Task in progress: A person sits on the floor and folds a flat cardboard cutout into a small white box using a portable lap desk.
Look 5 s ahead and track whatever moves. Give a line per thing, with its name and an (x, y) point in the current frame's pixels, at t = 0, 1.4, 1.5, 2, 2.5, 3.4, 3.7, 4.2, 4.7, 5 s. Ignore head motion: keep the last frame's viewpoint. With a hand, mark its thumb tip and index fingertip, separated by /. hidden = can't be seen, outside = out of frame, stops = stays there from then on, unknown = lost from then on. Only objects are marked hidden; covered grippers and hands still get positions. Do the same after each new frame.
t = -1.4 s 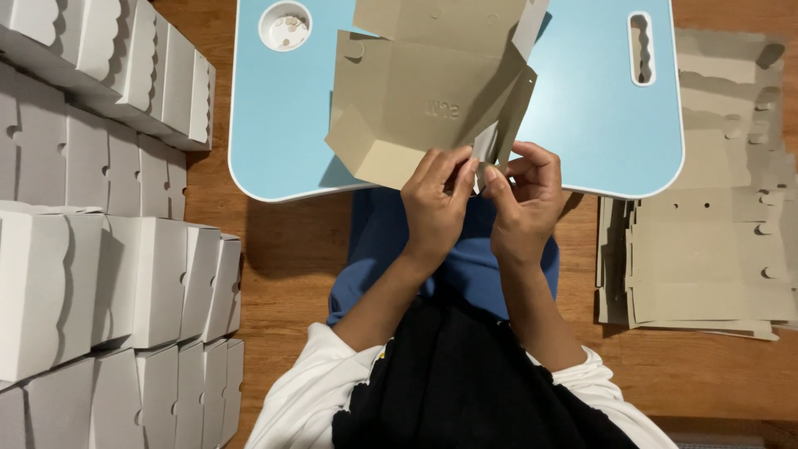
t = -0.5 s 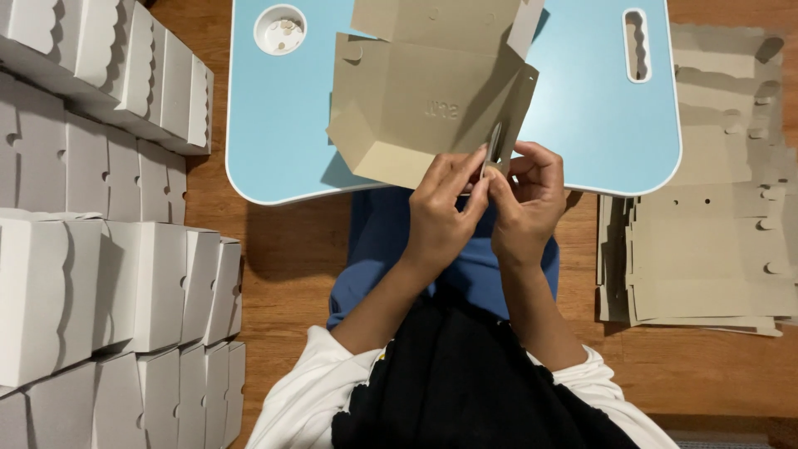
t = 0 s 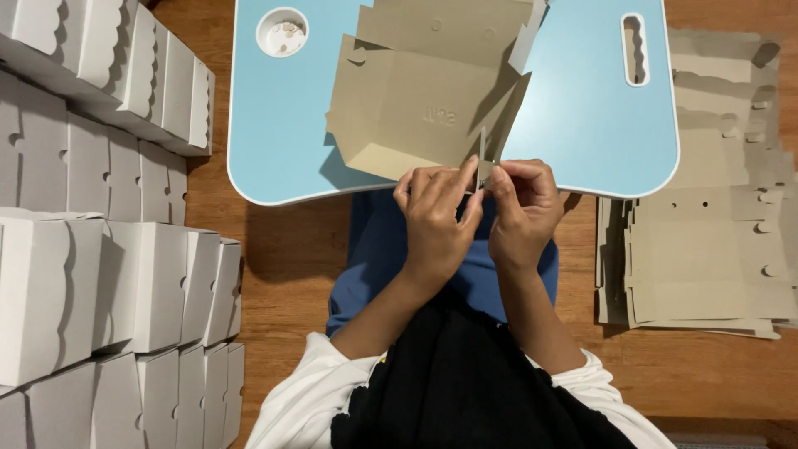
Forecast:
white and brown folding cardboard box: (430, 87) (479, 83) (480, 90) (481, 100) (479, 96) (464, 78) (461, 75) (464, 84) (460, 86) (493, 49)
left hand: (480, 188)/(478, 155) (436, 163)/(424, 124) (455, 170)/(446, 133) (476, 185)/(471, 152) (465, 177)/(460, 149) (429, 150)/(424, 136) (432, 163)/(411, 124) (443, 95)/(431, 66) (547, 68)/(530, 62) (558, 67)/(551, 58)
right hand: (495, 168)/(501, 165) (462, 165)/(468, 150) (482, 173)/(496, 147) (501, 197)/(509, 169) (481, 190)/(482, 166) (436, 204)/(426, 165) (559, 153)/(577, 117) (544, 124)/(552, 118) (554, 138)/(555, 126) (560, 136)/(573, 109)

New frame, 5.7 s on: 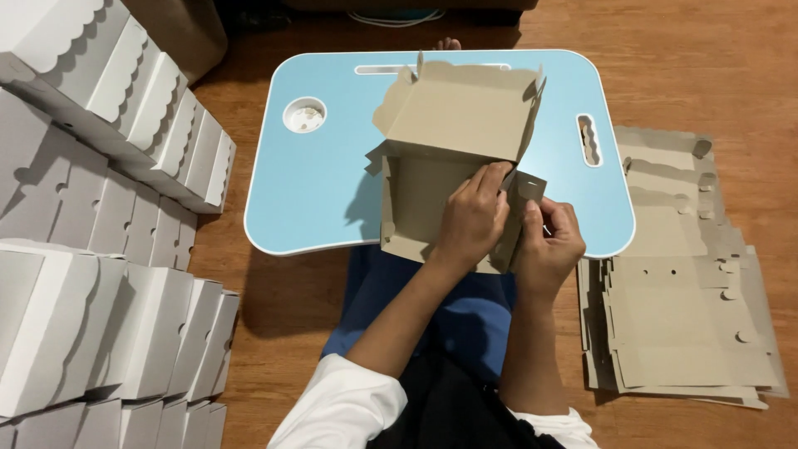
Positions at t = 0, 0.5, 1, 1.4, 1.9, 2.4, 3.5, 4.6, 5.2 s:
white and brown folding cardboard box: (459, 160) (461, 155) (466, 167) (472, 163) (469, 161) (468, 160) (499, 169) (497, 148) (481, 144)
left hand: (499, 195)/(511, 165) (525, 195)/(513, 178) (515, 199)/(514, 198) (510, 206)/(515, 197) (514, 211)/(518, 194) (511, 220)/(526, 188) (423, 195)/(431, 162) (442, 205)/(431, 196) (428, 196)/(425, 191)
right hand: (533, 203)/(531, 196) (527, 205)/(526, 193) (527, 210)/(523, 206) (527, 210)/(525, 212) (520, 207)/(520, 210) (522, 201)/(525, 201) (498, 196)/(499, 173) (478, 206)/(478, 189) (455, 238)/(440, 208)

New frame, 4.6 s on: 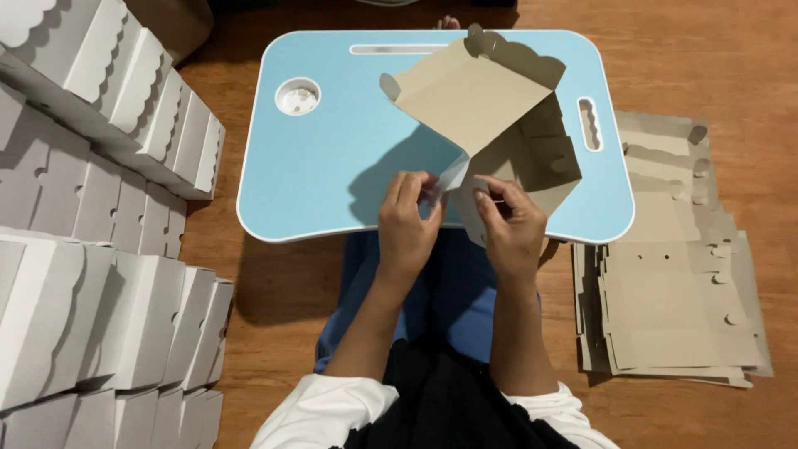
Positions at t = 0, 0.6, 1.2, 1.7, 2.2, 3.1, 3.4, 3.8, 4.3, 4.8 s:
white and brown folding cardboard box: (499, 131) (483, 126) (480, 132) (563, 130) (540, 130) (527, 140) (514, 138) (500, 148) stops
left hand: (442, 190)/(431, 181) (428, 181)/(425, 176) (427, 181)/(418, 151) (457, 193)/(462, 177) (466, 200)/(473, 186) (453, 191)/(445, 189) (444, 187)/(440, 196) (450, 193)/(443, 208) (449, 192)/(439, 210) (450, 187)/(444, 205)
right hand: (479, 192)/(478, 174) (455, 224)/(440, 193) (438, 211)/(432, 190) (490, 204)/(481, 181) (518, 197)/(510, 199) (482, 190)/(486, 190) (474, 187)/(467, 186) (474, 190)/(470, 179) (468, 194)/(465, 180) (460, 196)/(458, 177)

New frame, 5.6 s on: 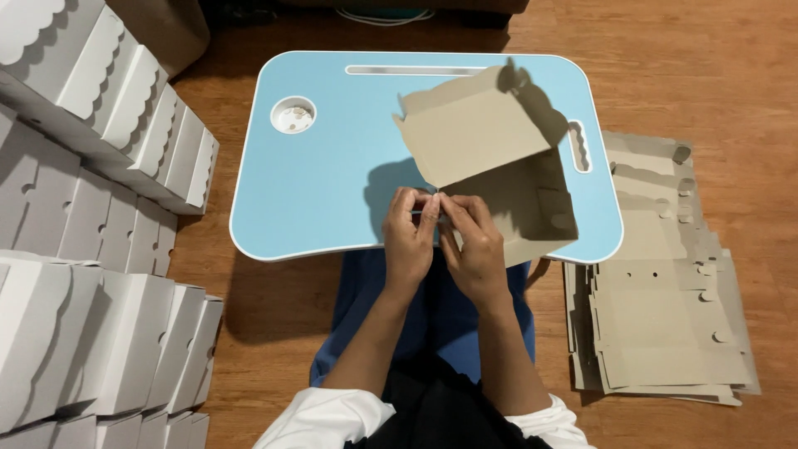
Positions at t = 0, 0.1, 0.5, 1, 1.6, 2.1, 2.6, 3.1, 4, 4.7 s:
white and brown folding cardboard box: (493, 162) (486, 167) (480, 182) (471, 189) (467, 181) (465, 144) (470, 169) (454, 158) (443, 175) (441, 175)
left hand: (435, 193)/(431, 210) (436, 193)/(430, 204) (425, 200)/(409, 189) (411, 191)/(399, 165) (410, 138)/(400, 158) (399, 141)/(398, 122) (380, 146)/(373, 127) (498, 204)/(480, 210) (495, 212)/(490, 217) (504, 215)/(507, 202)
right hand: (444, 220)/(440, 192) (445, 219)/(437, 193) (445, 229)/(441, 181) (574, 191)/(587, 160) (536, 136)/(546, 119) (529, 142)/(549, 114) (528, 169)/(530, 139) (486, 193)/(493, 173) (510, 224)/(512, 222) (508, 217)/(515, 214)

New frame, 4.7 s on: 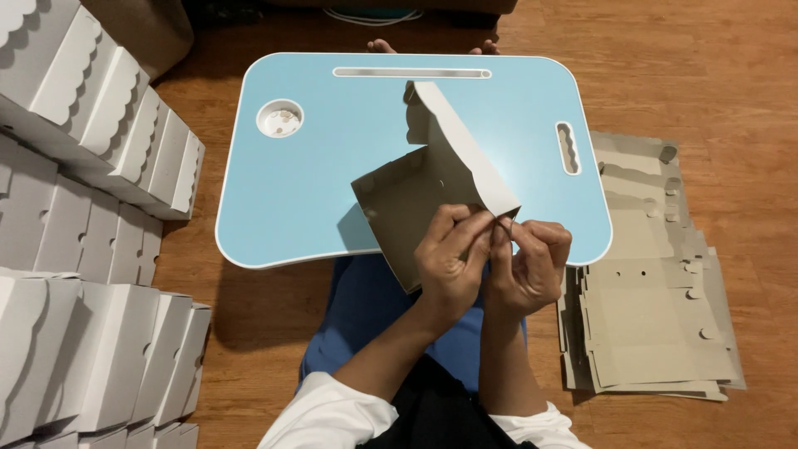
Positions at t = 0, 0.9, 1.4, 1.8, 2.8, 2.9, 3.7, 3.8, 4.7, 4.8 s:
white and brown folding cardboard box: (430, 181) (419, 185) (420, 182) (413, 182) (428, 229) (424, 229) (398, 173) (399, 173) (446, 176) (446, 177)
left hand: (494, 221)/(497, 208) (491, 214)/(492, 206) (492, 223)/(493, 210) (485, 228)/(471, 223) (544, 283)/(531, 281) (537, 285)/(536, 270) (449, 211)/(456, 195) (463, 209)/(467, 195) (537, 241)/(536, 230) (536, 245)/(533, 226)
right hand: (498, 223)/(506, 220) (497, 217)/(505, 213) (491, 220)/(495, 218) (486, 230)/(478, 235) (529, 243)/(543, 207) (533, 240)/(539, 209) (505, 229)/(506, 237) (496, 237)/(519, 225) (519, 228)/(536, 208) (534, 223)/(539, 208)

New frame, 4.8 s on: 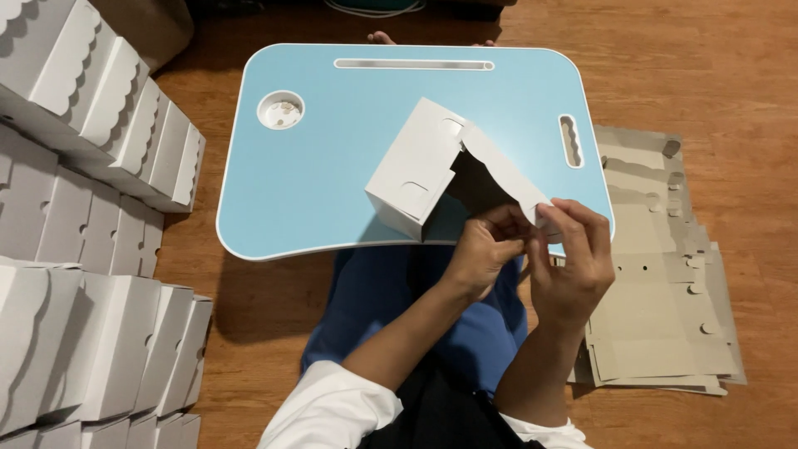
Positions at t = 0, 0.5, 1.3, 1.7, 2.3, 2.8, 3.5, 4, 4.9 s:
white and brown folding cardboard box: (449, 172) (446, 176) (453, 178) (441, 175) (416, 176) (457, 140) (426, 98) (428, 90) (425, 117)
left hand: (539, 242)/(536, 223) (525, 232)/(521, 212) (536, 235)/(528, 206) (523, 224)/(515, 194) (517, 200)/(533, 183) (366, 55)/(368, 48) (366, 67)/(350, 28) (366, 78)/(349, 95) (370, 95)/(369, 64)
right hand: (537, 220)/(543, 205) (539, 223)/(541, 222) (551, 217)/(550, 228) (534, 217)/(533, 209) (533, 205)/(545, 191) (552, 239)/(641, 145) (461, 98)/(464, 87) (478, 66)/(477, 54) (480, 94)/(479, 72)

